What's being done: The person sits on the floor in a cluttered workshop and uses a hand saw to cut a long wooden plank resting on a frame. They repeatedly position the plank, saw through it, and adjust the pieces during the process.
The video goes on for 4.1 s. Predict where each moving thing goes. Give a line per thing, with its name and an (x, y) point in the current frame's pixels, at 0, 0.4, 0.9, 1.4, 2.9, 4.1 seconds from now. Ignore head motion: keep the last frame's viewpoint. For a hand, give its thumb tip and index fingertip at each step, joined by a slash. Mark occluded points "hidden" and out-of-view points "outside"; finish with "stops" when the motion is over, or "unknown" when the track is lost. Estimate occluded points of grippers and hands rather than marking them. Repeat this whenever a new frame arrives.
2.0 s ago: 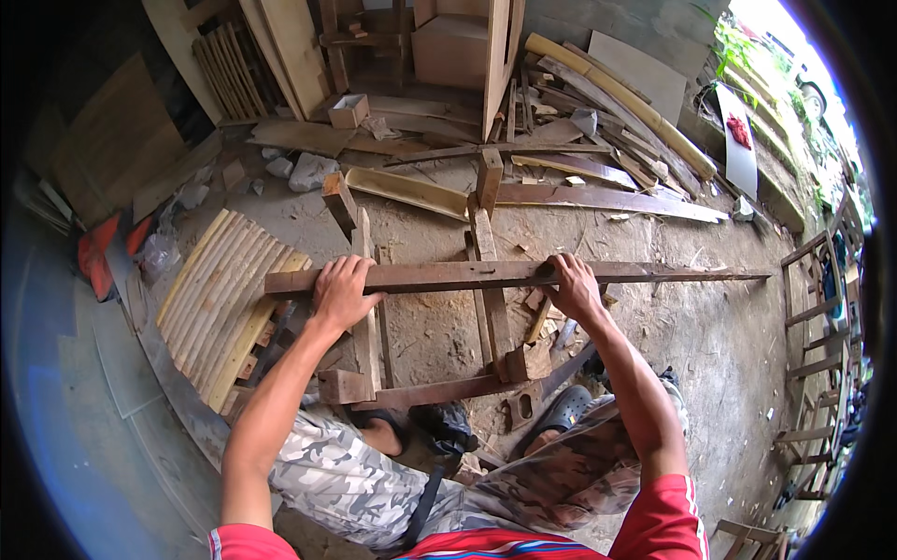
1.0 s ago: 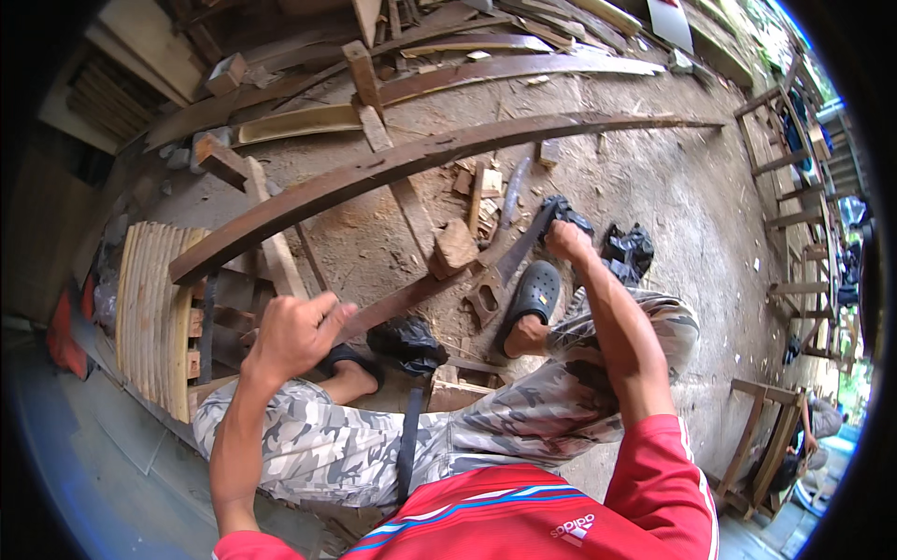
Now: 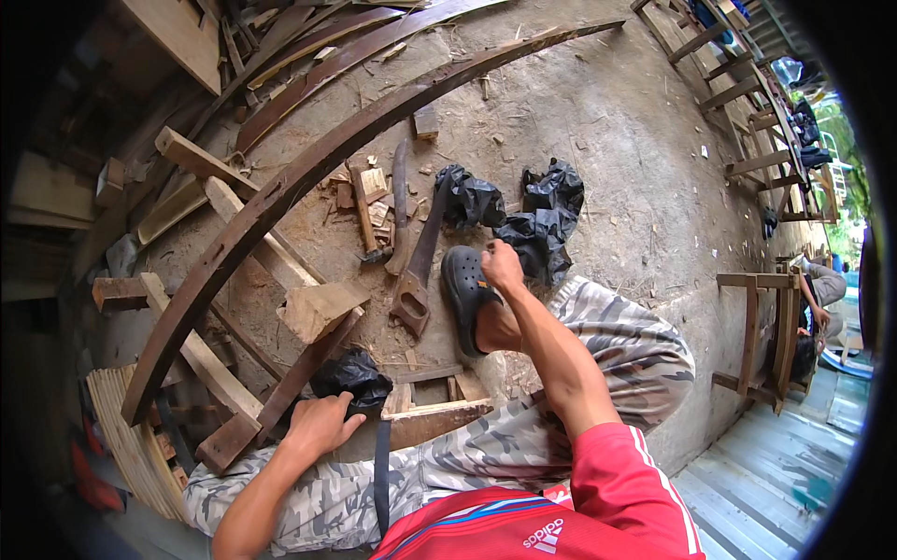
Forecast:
left hand: (363, 419)/(344, 405) (365, 415)/(353, 395) (303, 435)/(310, 437) (278, 543)/(275, 539) (185, 456)/(164, 454) (230, 270)/(206, 255)
right hand: (484, 252)/(490, 246) (450, 219)/(461, 217) (115, 310)/(131, 288) (204, 468)/(207, 459) (369, 180)/(364, 139) (551, 175)/(561, 151)

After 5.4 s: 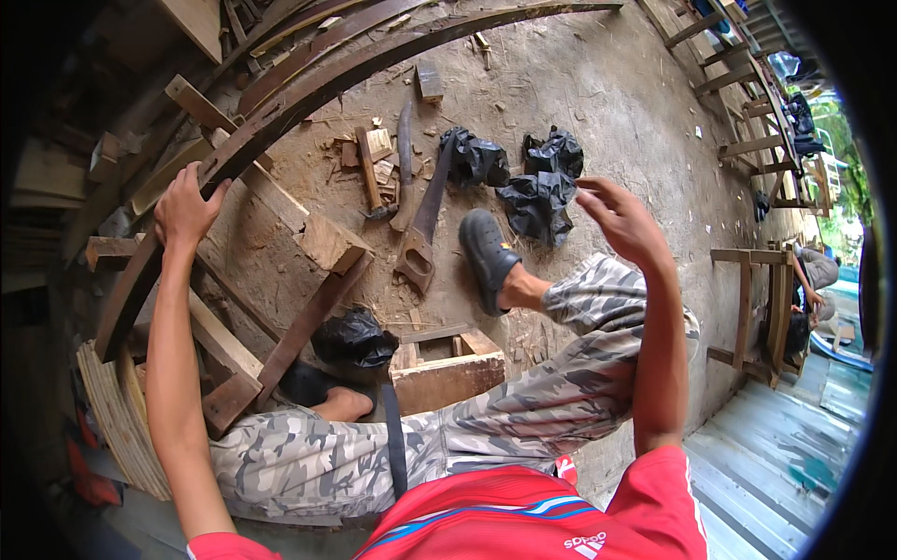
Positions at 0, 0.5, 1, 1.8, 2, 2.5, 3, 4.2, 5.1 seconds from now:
long dark wooden plank: (301, 98) (295, 108) (283, 140) (248, 158) stops
crumpled black plastic bag: (475, 160) (475, 160) (480, 197) (464, 195) stops
left hand: (224, 179)/(198, 160) (222, 191)/(197, 170) (250, 205)/(218, 186) (252, 446)/(244, 440) (281, 512)/(285, 509) (299, 489)/(301, 486) (427, 521)/(430, 523) (391, 475)/(389, 474) (353, 327)/(315, 350)
right hand: (581, 195)/(578, 183) (471, 173)/(501, 134) (486, 209)/(497, 200) (396, 219)/(419, 200) (419, 284)/(446, 262) (584, 403)/(584, 395) (517, 466)/(519, 456) (414, 406)/(416, 365) (442, 425)/(433, 373)

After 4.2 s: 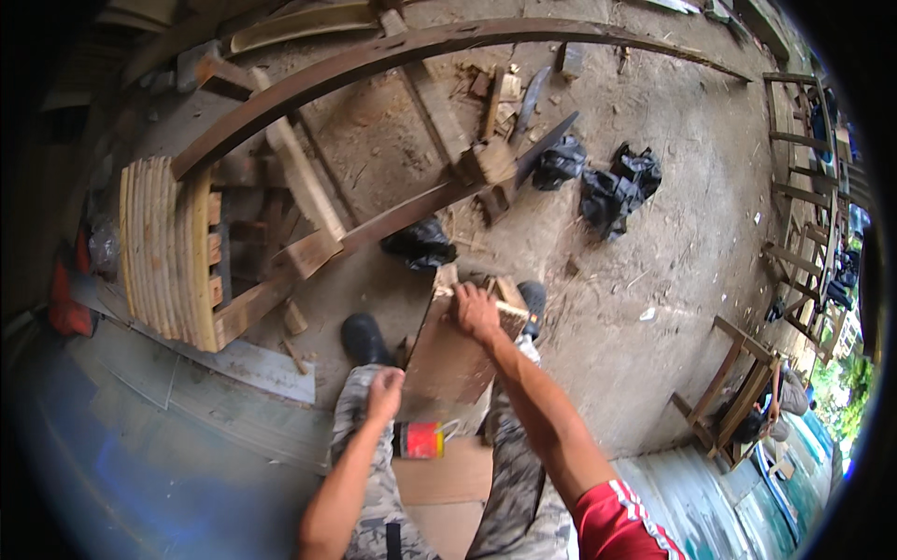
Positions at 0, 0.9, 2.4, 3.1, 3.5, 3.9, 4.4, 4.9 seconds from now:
thin light wooden stick: hidden hidden (143, 289) (143, 289) (143, 289) (173, 275) (196, 318) (155, 424)
left hand: (401, 369)/(397, 368) (413, 227)/(368, 235) (205, 331)/(231, 327) (236, 327)/(251, 319) (223, 295)/(228, 295) (243, 277)/(248, 277) (250, 312)/(255, 308) (210, 399)/(214, 389)
right hand: (443, 315)/(457, 281) (462, 340)/(471, 293) (298, 322)/(313, 293) (188, 302)/(164, 261) (162, 301)/(144, 272) (165, 304)/(146, 272) (159, 309)/(140, 281) (161, 295)/(171, 270)

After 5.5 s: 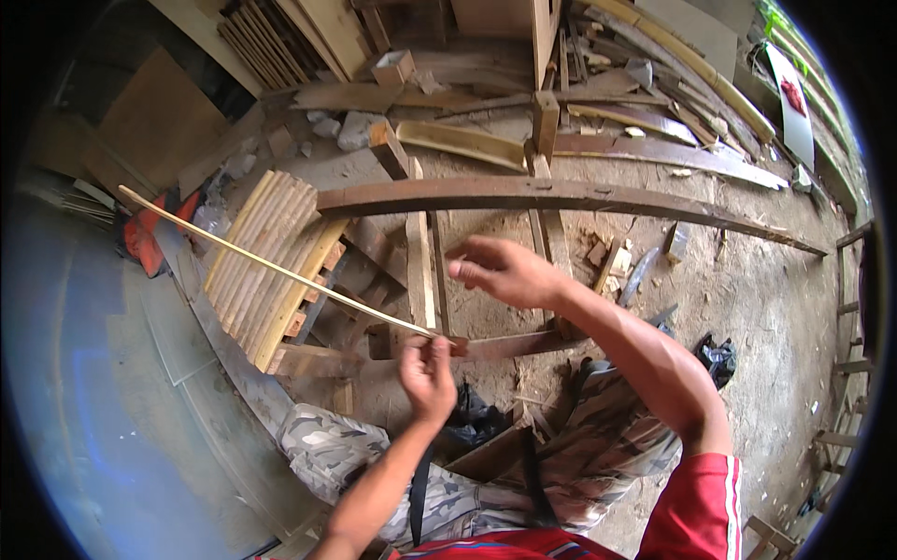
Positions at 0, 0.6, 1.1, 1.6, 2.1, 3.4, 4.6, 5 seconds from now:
thin light wooden stick: (280, 269) (307, 290) (366, 270) (419, 276) (449, 334) (504, 355) (480, 356) (481, 356)
left hand: (440, 340)/(439, 334) (491, 361)/(483, 344) (287, 281)/(293, 257) (313, 284)/(318, 270) (336, 327)/(340, 329) (419, 365)/(414, 364) (438, 367)/(430, 355) (432, 361)/(432, 355)
right hand: (450, 269)/(451, 258) (444, 325)/(439, 307) (545, 289)/(537, 276) (621, 286)/(613, 272) (657, 333)/(666, 318) (612, 337)/(609, 331) (621, 333)/(622, 323) (626, 333)/(625, 323)

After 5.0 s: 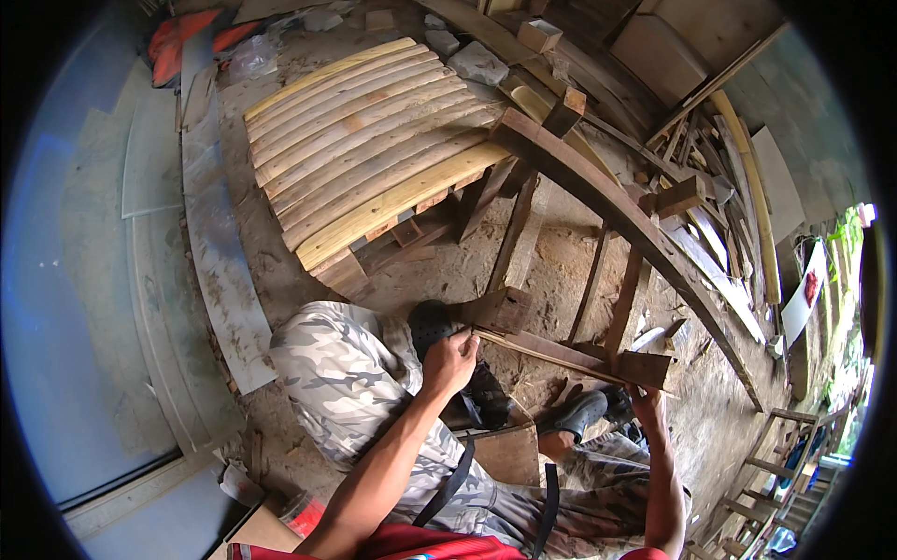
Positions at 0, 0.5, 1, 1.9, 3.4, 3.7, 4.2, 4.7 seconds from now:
thin light wooden stick: (572, 365) (566, 364) (571, 365) (574, 366) (567, 358) (568, 356) (585, 384) (610, 196)
left hand: (478, 337)/(471, 328) (465, 330)/(459, 327) (445, 322)/(440, 318) (434, 313)/(427, 311) (444, 308)/(431, 308) (445, 306)/(428, 305) (453, 327)/(440, 326) (470, 127)/(471, 108)
right hand: (629, 386)/(631, 378) (622, 383)/(625, 374) (619, 391)/(621, 383) (608, 385)/(614, 379) (611, 385)/(616, 376) (613, 382)/(617, 376) (635, 412)/(640, 405) (685, 264)/(686, 259)

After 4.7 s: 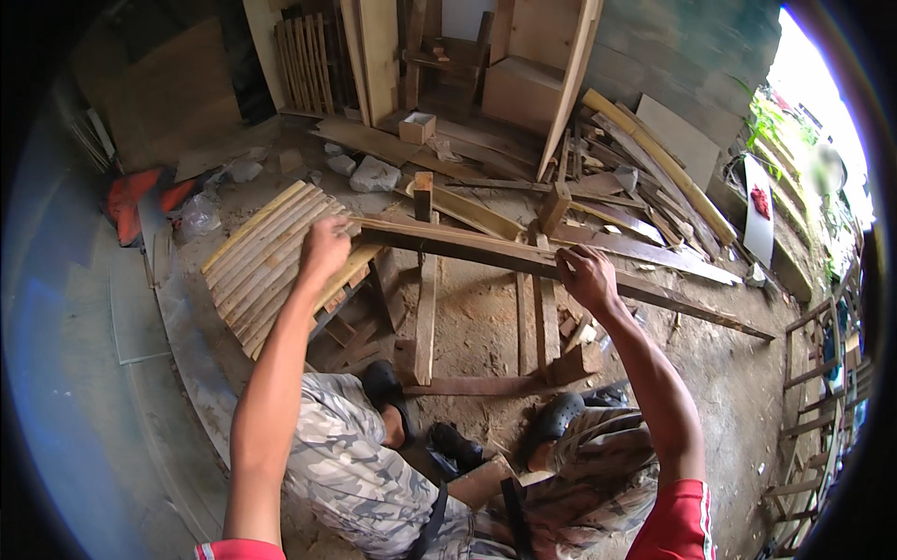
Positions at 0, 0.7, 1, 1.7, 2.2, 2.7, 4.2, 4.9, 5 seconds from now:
thin light wooden stick: (469, 244) (472, 222) (459, 216) (509, 418) (515, 399) stops
left hand: (350, 239)/(351, 224) (357, 229)/(356, 222) (351, 205)/(347, 204) (387, 405)/(388, 403) (402, 400)/(395, 397) stops
right hand: (566, 262)/(568, 258) (543, 259)/(543, 254) (541, 257)/(539, 251) (587, 418)/(587, 413) (580, 400)/(580, 396) stops

